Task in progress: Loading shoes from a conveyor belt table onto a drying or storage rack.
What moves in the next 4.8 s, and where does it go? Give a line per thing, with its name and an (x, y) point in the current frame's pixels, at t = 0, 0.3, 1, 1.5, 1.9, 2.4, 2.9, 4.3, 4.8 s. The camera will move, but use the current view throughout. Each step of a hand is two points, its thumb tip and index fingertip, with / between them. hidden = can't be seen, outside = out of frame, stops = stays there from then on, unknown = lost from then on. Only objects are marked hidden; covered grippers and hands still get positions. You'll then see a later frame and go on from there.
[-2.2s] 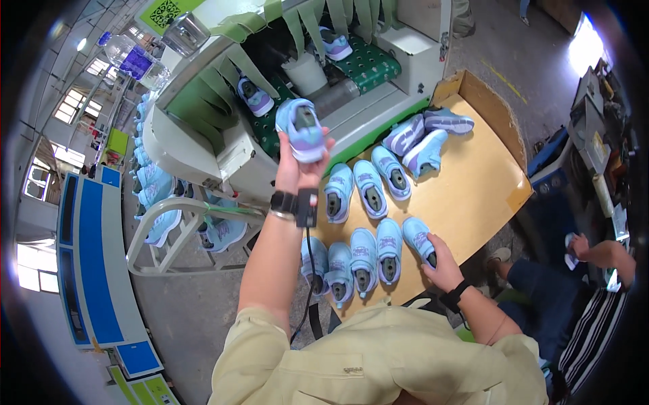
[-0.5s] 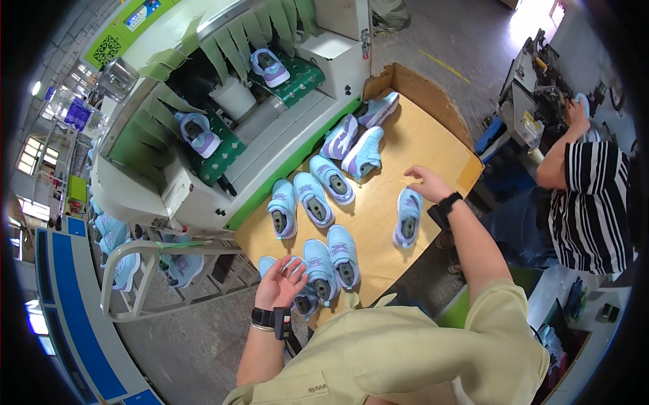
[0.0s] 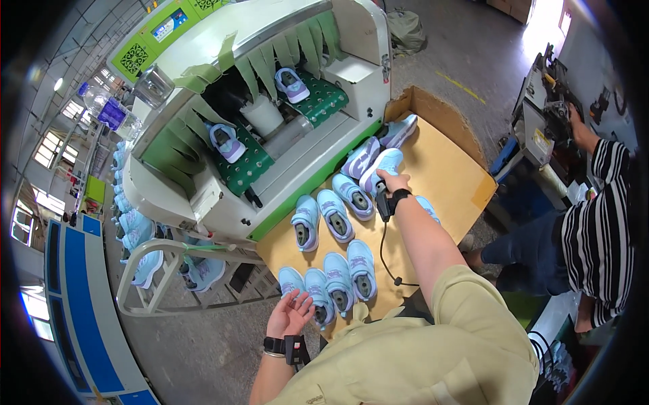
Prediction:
light blue sneaker: (382, 168) (355, 206) (242, 156) (233, 140) (233, 140) (233, 140) (233, 140) (233, 140) hidden
light blue sneaker: (428, 210) (428, 210) (414, 226) (339, 80) (295, 89) (295, 89) (295, 89) hidden hidden
light blue sneaker: hidden hidden (367, 173) (367, 173) (367, 173) (416, 222) (295, 238) (235, 139) (235, 139)
light blue sneaker: (360, 158) (360, 158) (360, 158) (360, 158) (360, 158) (360, 158) (360, 158) (356, 164) (382, 181)
light blue sneaker: hidden hidden hidden hidden hidden hidden hidden (405, 158) (427, 194)
left hand: (287, 294)/(297, 292) (304, 258)/(322, 249) (229, 169)/(256, 155) (239, 186)/(272, 178) (281, 259)/(300, 251) (325, 258)/(341, 255) (281, 246)/(319, 229) (230, 188)/(261, 183) (275, 249)/(290, 243)
right hand: (376, 169)/(397, 175) (365, 225)/(379, 197) (418, 251)/(432, 226) (354, 109)/(374, 71) (374, 128)/(378, 124) (420, 227)/(432, 214) (359, 214)/(364, 181) (356, 140)/(362, 122) (429, 196)/(447, 184)

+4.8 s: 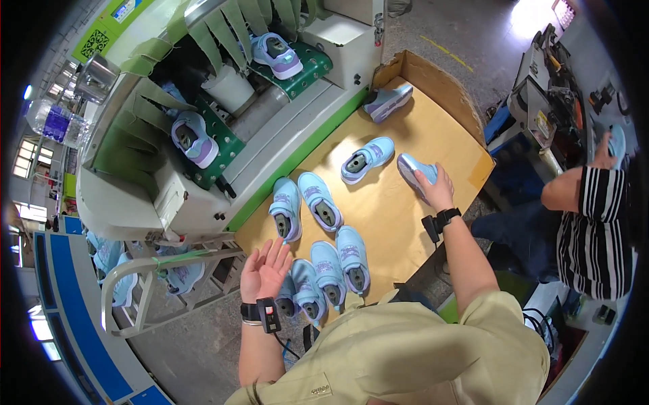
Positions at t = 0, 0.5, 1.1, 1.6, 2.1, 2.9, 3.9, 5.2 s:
light blue sneaker: (367, 159) (367, 159) (366, 159) (335, 176) (335, 176) (284, 242) (209, 172) (187, 135)
light blue sneaker: (418, 174) (394, 213) (255, 274) (205, 160) (201, 149) (179, 136) stops
light blue sneaker: (320, 201) (320, 201) (320, 201) (312, 198) (268, 68) (263, 88) (263, 88) hidden
light blue sneaker: (353, 259) (353, 259) (353, 259) (353, 259) (353, 259) (353, 259) (358, 251) (263, 57)
left hand: (254, 250)/(269, 240) (296, 258)/(313, 251) (239, 276)/(269, 257) (195, 169)/(223, 149) (193, 177)/(220, 161) (260, 251)/(300, 231) (199, 175)/(225, 154) (236, 224)/(259, 214)
right hand: (419, 175)/(438, 162) (391, 218)/(401, 195) (357, 159)/(365, 142) (322, 216)/(317, 181) (290, 78)/(291, 53) (325, 267)/(317, 206) (373, 273)/(370, 240) (377, 274)/(375, 265)

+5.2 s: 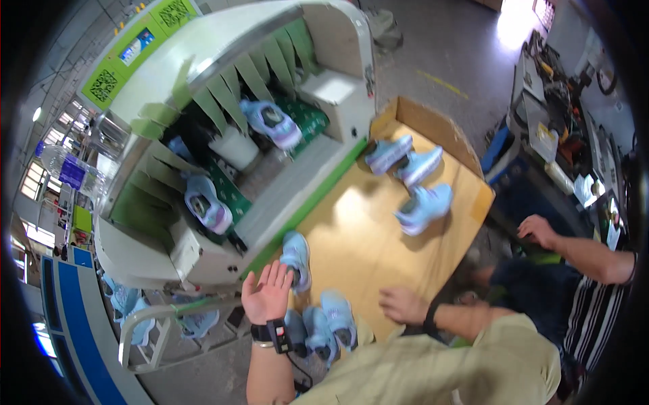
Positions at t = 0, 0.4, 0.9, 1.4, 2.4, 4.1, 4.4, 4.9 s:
light blue sneaker: (388, 154) (388, 154) (388, 154) (388, 154) (388, 154) (388, 154) (388, 150) (373, 198)
light blue sneaker: (419, 165) (419, 165) (419, 165) (419, 165) (386, 284) (385, 290) stops
light blue sneaker: (424, 208) (424, 208) (375, 258) (355, 286) stops
left hand: (249, 273)/(270, 263) (266, 308)/(280, 297) (270, 320)/(280, 308) (290, 305)/(302, 294) (304, 306)/(314, 297) (301, 303)/(312, 293) (289, 310)/(301, 301) (323, 330)/(307, 315)
right hand: (387, 313)/(384, 305) (381, 206)/(393, 175) (401, 236)/(390, 228) (372, 264)/(370, 256) (391, 291)/(387, 273) (322, 245)/(322, 233) (386, 173)/(390, 153) (373, 204)/(378, 177)

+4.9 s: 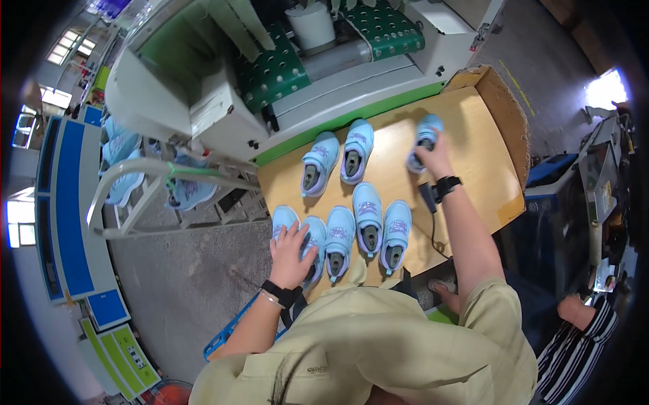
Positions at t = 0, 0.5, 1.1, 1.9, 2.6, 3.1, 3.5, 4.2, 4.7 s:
light blue sneaker: (318, 164) (318, 164) (318, 164) (318, 164) (318, 164) (318, 164) (305, 177) (292, 190) (305, 132)
light blue sneaker: (424, 142) (368, 156) stops
light blue sneaker: (368, 218) (368, 218) (366, 216) (370, 246) stops
light blue sneaker: (356, 151) (356, 151) (356, 151) (356, 151) (356, 151) (356, 151) (331, 169) (292, 184) (292, 184)
light blue sneaker: hidden hidden (470, 122) (470, 122) (448, 122) (409, 154) (386, 160) (375, 170) (378, 167)
light blue sneaker: hidden hidden hidden hidden hidden hidden (461, 163) (417, 145) (411, 104)
light blue sneaker: (284, 222) (284, 233) (282, 253) (281, 262) stops
left hand: (315, 250)/(306, 228) (287, 239)/(276, 225) (309, 258)/(295, 237) (352, 259)/(348, 237) (352, 267)/(350, 246) (339, 163)/(326, 132) (344, 197)/(332, 168) (290, 193)/(268, 180) (301, 152)/(297, 113)
right hand: (417, 148)/(432, 127) (382, 224)/(386, 197) (365, 239)/(368, 211) (403, 263)/(413, 231) (444, 127)/(445, 121) (393, 140)/(405, 133) (365, 168)/(376, 169) (422, 166)/(435, 151) (367, 188)/(380, 154)

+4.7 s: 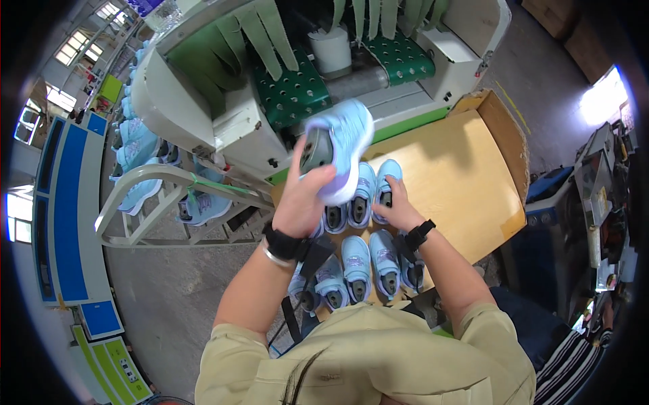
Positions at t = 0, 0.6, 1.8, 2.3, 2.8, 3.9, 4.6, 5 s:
light blue sneaker: (336, 150) (267, 77) (267, 77) (267, 77) (267, 77) hidden hidden hidden
light blue sneaker: (411, 265) (411, 265) (409, 246) (408, 246) (409, 253) stops
light blue sneaker: (387, 188) (357, 192) stops
light blue sneaker: (423, 128) (411, 44) hidden hidden hidden hidden hidden hidden
light blue sneaker: hidden hidden (452, 156) (452, 156) (452, 156) (371, 226) (280, 74) (270, 67)
light blue sneaker: (301, 278) (301, 278) (300, 278) (298, 279) (369, 252) hidden (362, 232) (402, 47)
left hand: (330, 169)/(321, 133) (327, 191)/(294, 159) (307, 275)/(293, 267) (300, 274)/(288, 264) (359, 258)/(349, 227) (332, 236)/(335, 203) (299, 87)/(259, 76) (331, 204)/(311, 170)
right hand: (377, 208)/(389, 176) (421, 72)/(437, 35) (407, 267)/(416, 243) (407, 267)/(416, 243) (358, 274)/(381, 221) (392, 235)/(397, 197) (357, 248)/(380, 216) (409, 69)/(425, 38)

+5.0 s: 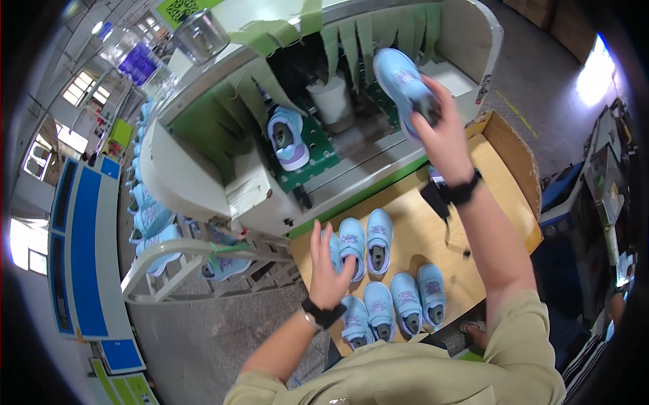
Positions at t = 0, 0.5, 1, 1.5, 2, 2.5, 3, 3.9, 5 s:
light blue sneaker: (436, 177) (443, 172) (442, 227) (401, 222) (391, 230) (391, 230) (391, 230) hidden hidden
light blue sneaker: (407, 89) (370, 71) (370, 71) (370, 71) (370, 71) hidden hidden hidden hidden
left hand: (352, 257)/(330, 226) (329, 316)/(318, 295) (353, 323)/(344, 303) (350, 335)/(338, 314) (295, 366)/(290, 366) (283, 399)/(285, 400) (285, 399)/(287, 400) (206, 344)/(209, 346) (67, 327)/(63, 314)
right hand: (416, 116)/(428, 79) (436, 170)/(460, 149) (448, 240)/(454, 217) (407, 247)/(410, 229) (365, 309)/(364, 290) (264, 352)/(259, 339) (318, 296)/(324, 292) (287, 295)/(293, 295) (261, 314)/(266, 315)

